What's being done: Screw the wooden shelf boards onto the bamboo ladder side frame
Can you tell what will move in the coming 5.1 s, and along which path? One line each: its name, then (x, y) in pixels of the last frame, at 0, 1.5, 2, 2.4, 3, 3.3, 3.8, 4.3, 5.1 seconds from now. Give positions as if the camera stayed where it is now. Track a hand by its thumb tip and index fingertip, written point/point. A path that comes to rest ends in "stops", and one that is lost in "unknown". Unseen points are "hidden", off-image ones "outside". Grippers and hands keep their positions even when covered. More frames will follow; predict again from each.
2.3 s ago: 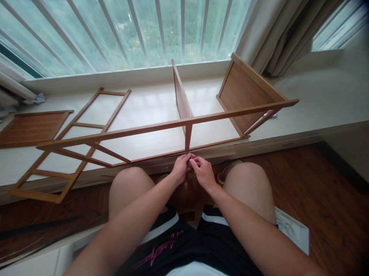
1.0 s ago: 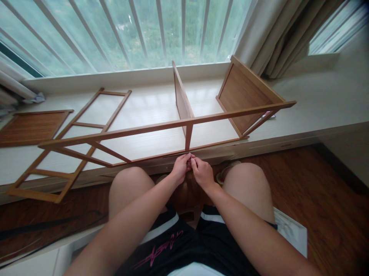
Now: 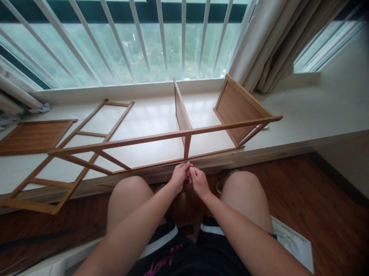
left hand: (191, 162)/(192, 167) (190, 162)/(192, 165) (190, 162)/(192, 165) (190, 162)/(192, 165) (191, 162)/(192, 166) (191, 162)/(194, 165) (192, 163)/(192, 168) (192, 167)/(193, 171) (170, 160)/(173, 160)
right hand: (191, 168)/(190, 177) (190, 169)/(190, 173) (189, 169)/(189, 173) (190, 168)/(190, 173) (189, 167)/(190, 177) (191, 166)/(190, 176) (186, 169)/(188, 178) (186, 170)/(185, 179) (187, 178)/(187, 187)

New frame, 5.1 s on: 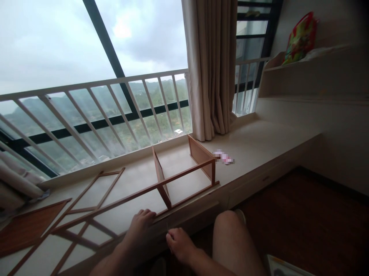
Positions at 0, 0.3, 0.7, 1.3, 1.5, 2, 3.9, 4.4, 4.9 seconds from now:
bamboo side frame with two attached shelves: (160, 186) (173, 179) (177, 176) (178, 177) (181, 179) stops
bamboo ladder side frame: (81, 210) (81, 210) (81, 210) (81, 210) (81, 210) (81, 210) (81, 210) (79, 217) (79, 214)
small metal hex key: (168, 228) (168, 230) (167, 230) (163, 237) (162, 236) (155, 247) hidden hidden hidden
left hand: (153, 219)/(157, 218) (164, 210)/(168, 209) (170, 208)/(171, 207) (148, 222)/(153, 217) (134, 247)/(141, 242) outside outside outside outside
right hand: (169, 236)/(170, 248) (169, 237)/(170, 248) (169, 239)/(169, 250) (164, 244)/(165, 256) (162, 244)/(163, 257) (154, 259)/(154, 262) outside (155, 271)/(169, 269) unknown

